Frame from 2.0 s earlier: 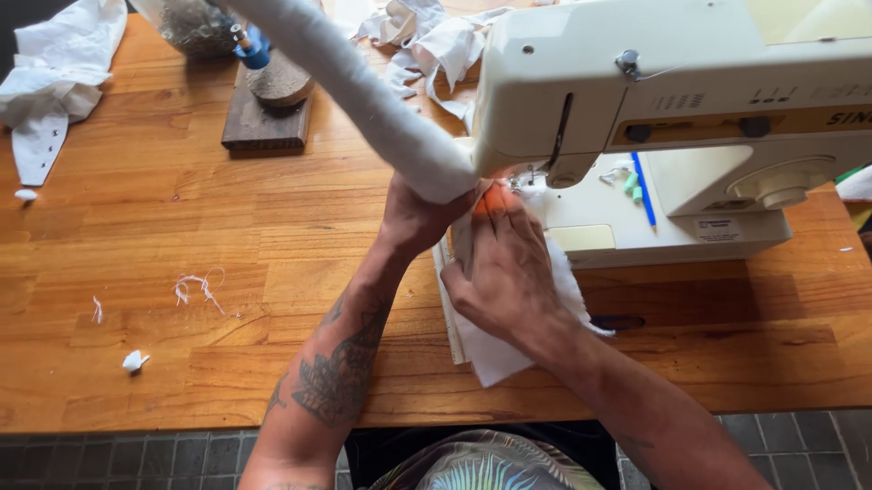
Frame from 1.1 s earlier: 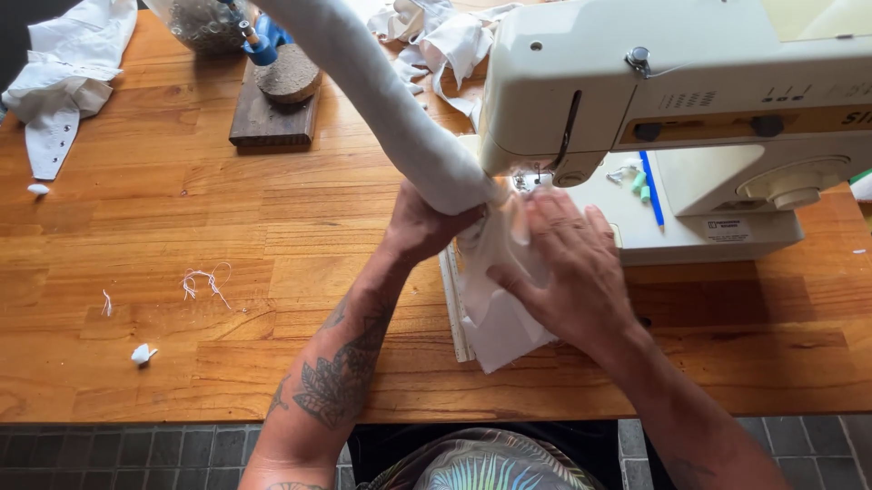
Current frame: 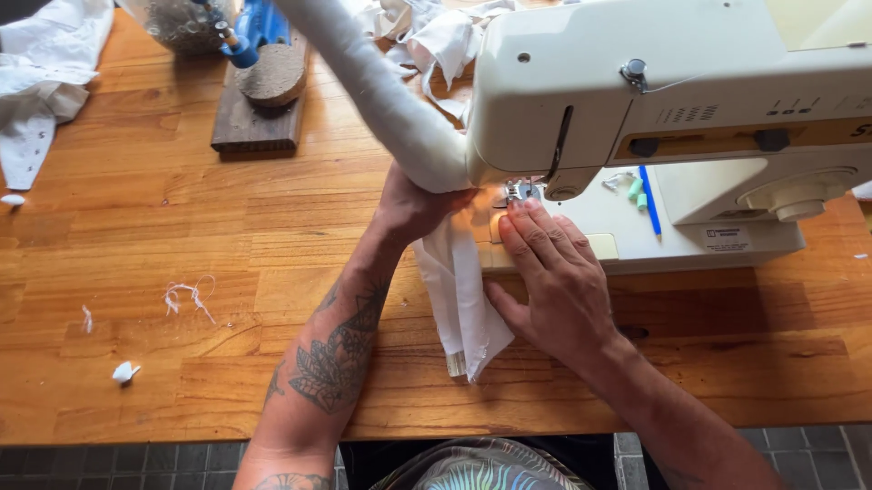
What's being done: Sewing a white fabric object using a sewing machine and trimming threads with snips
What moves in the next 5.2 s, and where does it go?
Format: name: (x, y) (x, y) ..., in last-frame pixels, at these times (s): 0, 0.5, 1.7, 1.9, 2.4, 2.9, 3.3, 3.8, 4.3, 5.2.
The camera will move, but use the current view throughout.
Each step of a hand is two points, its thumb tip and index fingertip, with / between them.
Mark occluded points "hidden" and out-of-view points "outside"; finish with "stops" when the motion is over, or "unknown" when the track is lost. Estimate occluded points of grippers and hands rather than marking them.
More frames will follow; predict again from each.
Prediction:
white stuffed fabric horn with cloth flap: (433, 155) (427, 156) (419, 169) (425, 174) (430, 176) (423, 168) (428, 179) (422, 176) (426, 171) (304, 169)
left hand: (481, 202)/(463, 158) (479, 178)/(449, 161) (493, 199)/(469, 156) (485, 213)/(468, 155) (485, 213)/(470, 156) (487, 203)/(467, 159) (495, 209)/(472, 168) (489, 211)/(472, 155) (497, 214)/(475, 156) (347, 189)/(351, 178)
right hand: (488, 278)/(502, 224) (504, 268)/(511, 235) (522, 225)/(512, 220) (537, 222)/(530, 220) (520, 209)/(528, 219) (537, 202)/(543, 211) (520, 210)/(526, 224) (518, 211)/(536, 229) (542, 208)/(558, 230) (537, 250)/(537, 256)

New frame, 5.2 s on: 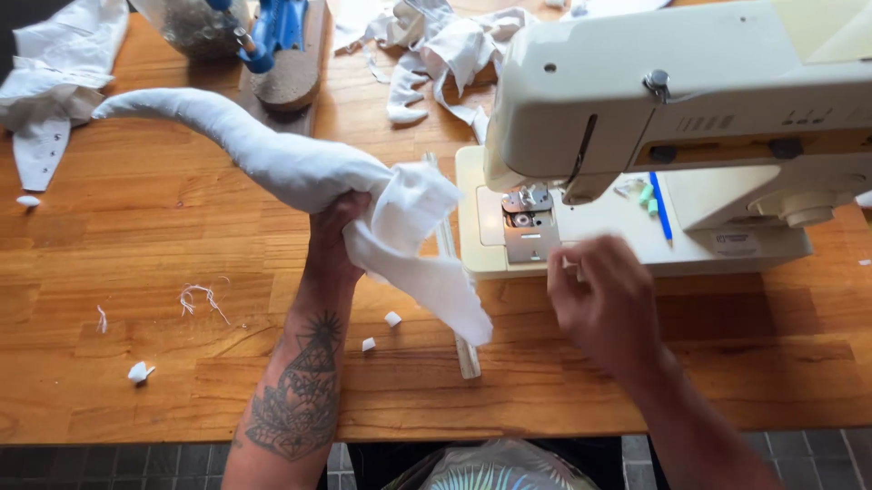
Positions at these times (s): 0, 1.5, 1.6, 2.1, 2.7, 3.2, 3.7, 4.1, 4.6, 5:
white stuffed fabric horn with cloth flap: (324, 177) (335, 205) (334, 202) (207, 227) (291, 275) (304, 273) stops
blue-handled thread snips: hidden (476, 233) (465, 224) (557, 331) (579, 332) (597, 332) stops
left hand: (364, 197)/(367, 186) (364, 226)/(381, 190) (362, 227)/(381, 192) (274, 267)/(285, 205) (312, 294)/(308, 265) (325, 268)/(266, 246) (473, 263)/(458, 235) (522, 266)/(509, 218) (522, 265)/(511, 224) (522, 265)/(512, 228)
right hand: (555, 257)/(555, 262) (467, 245)/(498, 257) (458, 239)/(489, 253) (543, 343)/(576, 338) (569, 306)/(576, 285) (583, 242)/(575, 239) (565, 231)/(538, 227) (569, 242)/(541, 230) (566, 255)/(560, 250) (577, 249)/(566, 246)

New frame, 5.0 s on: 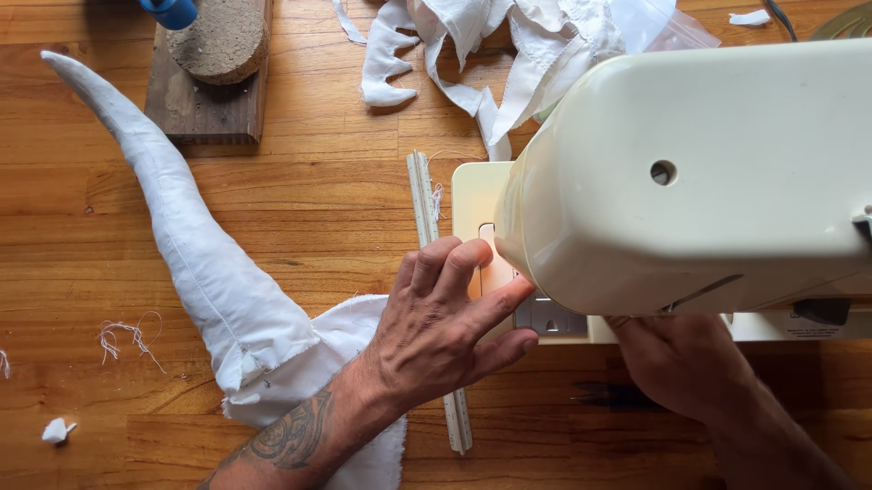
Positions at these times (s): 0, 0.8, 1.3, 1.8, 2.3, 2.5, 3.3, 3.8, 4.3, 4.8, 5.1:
blue-handled thread snips: (616, 396) (616, 396) (616, 396) (616, 396) (616, 396) (622, 402) (582, 309) (579, 307) (625, 326) (613, 299) (620, 292)
right hand: (605, 301)/(590, 291) (587, 305)/(569, 292) (591, 312)/(571, 295) (614, 301)/(613, 307) (637, 424)/(636, 391) (633, 409)/(634, 391) (609, 321)/(601, 306) (598, 319)/(591, 303) (601, 325)/(615, 311) (615, 312)/(604, 315) (623, 288)/(640, 324)

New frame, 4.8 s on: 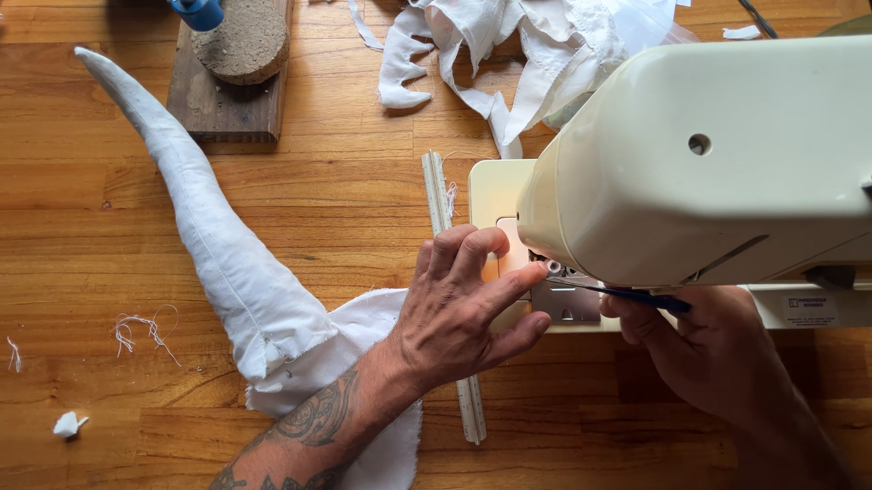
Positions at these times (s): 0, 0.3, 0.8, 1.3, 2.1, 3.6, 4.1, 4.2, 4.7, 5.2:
blue-handled thread snips: (624, 293) (630, 286) (627, 292) (619, 285) (600, 282) (611, 285) (579, 272) (581, 270) (575, 273) (583, 282)
right hand: (626, 305)/(615, 308) (633, 283)/(650, 316) (622, 297)/(652, 315) (615, 279)/(622, 319) (606, 290)/(622, 294) (604, 290)/(600, 275) (606, 272)/(606, 306) (605, 271)/(602, 291) (607, 247)/(601, 275) (603, 227)/(595, 270)

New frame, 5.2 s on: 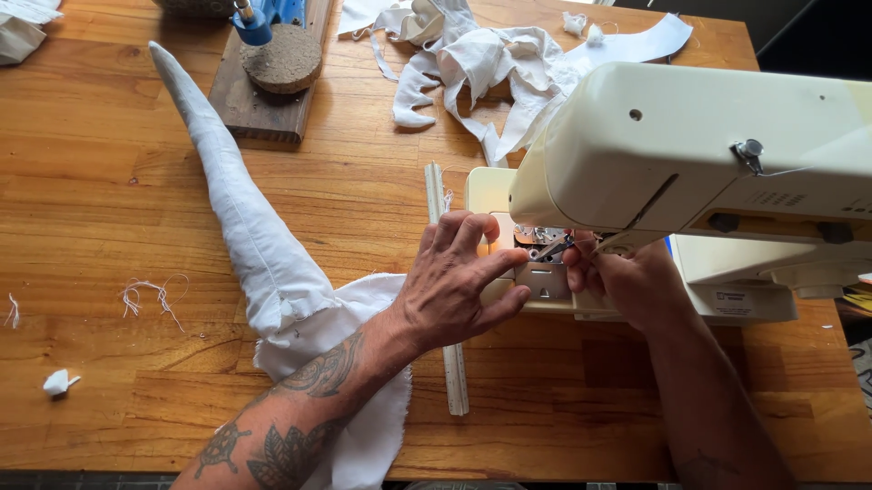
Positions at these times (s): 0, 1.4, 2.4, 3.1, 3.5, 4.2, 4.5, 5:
blue-handled thread snips: (561, 245) (565, 244) (565, 245) (604, 381) (633, 405) (655, 429) (667, 442) (692, 471)
white sewing thread: hidden hidden hidden (527, 222) (516, 214) (527, 228) (544, 257) (512, 343)
left hand: (526, 289)/(519, 262) (527, 289)/(520, 262) (528, 290)/(522, 261) (513, 224)/(500, 210) (501, 211)/(490, 208) (478, 219)/(475, 211) (530, 260)/(531, 250) (573, 285)/(566, 271)
right hand: (575, 226)/(568, 262) (580, 229)/(577, 241) (578, 222)/(572, 254) (569, 368)/(598, 381) (605, 387)/(619, 362) (582, 243)/(572, 248) (560, 261)/(553, 265) (496, 381)/(492, 378)

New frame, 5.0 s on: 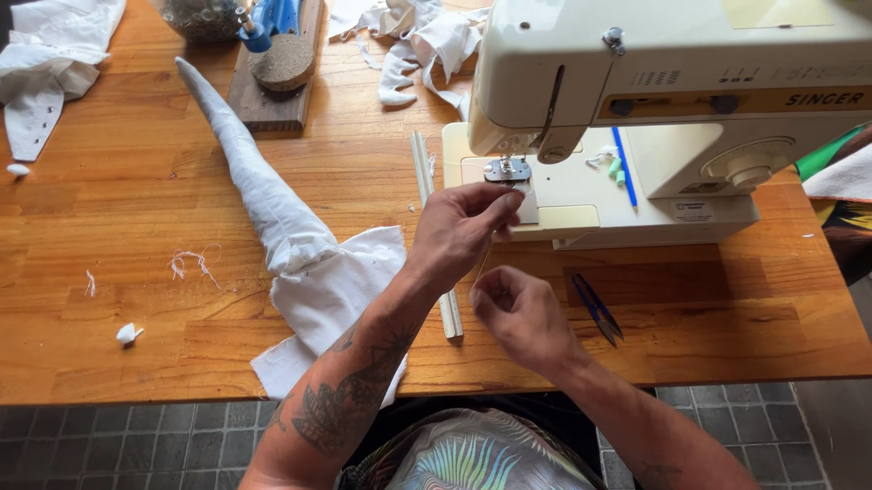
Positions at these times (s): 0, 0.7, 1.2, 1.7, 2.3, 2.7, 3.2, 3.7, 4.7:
blue-handled thread snips: (595, 306) (595, 306) hidden hidden (582, 310) (561, 334) (552, 359) (528, 346) hidden
white sewing thread: (484, 259) (488, 240) (502, 257) (484, 259) (499, 262) (501, 256) (483, 246) (488, 247) (522, 250)
left hand: (524, 197)/(523, 192) (472, 262)/(481, 262) (486, 293)/(491, 292) (463, 296)/(469, 297) (482, 302)/(485, 304) (482, 286)/(490, 287) (462, 267)/(468, 272) (470, 268)/(476, 273) (494, 312)/(502, 307)
right hand: (475, 295)/(472, 294) (568, 271)/(569, 271) (573, 263)/(575, 260) (583, 265)/(598, 258) (583, 330)/(592, 309) (575, 340)/(558, 323) (547, 375)/(536, 331) (516, 358)/(520, 316) (524, 319)/(466, 285)

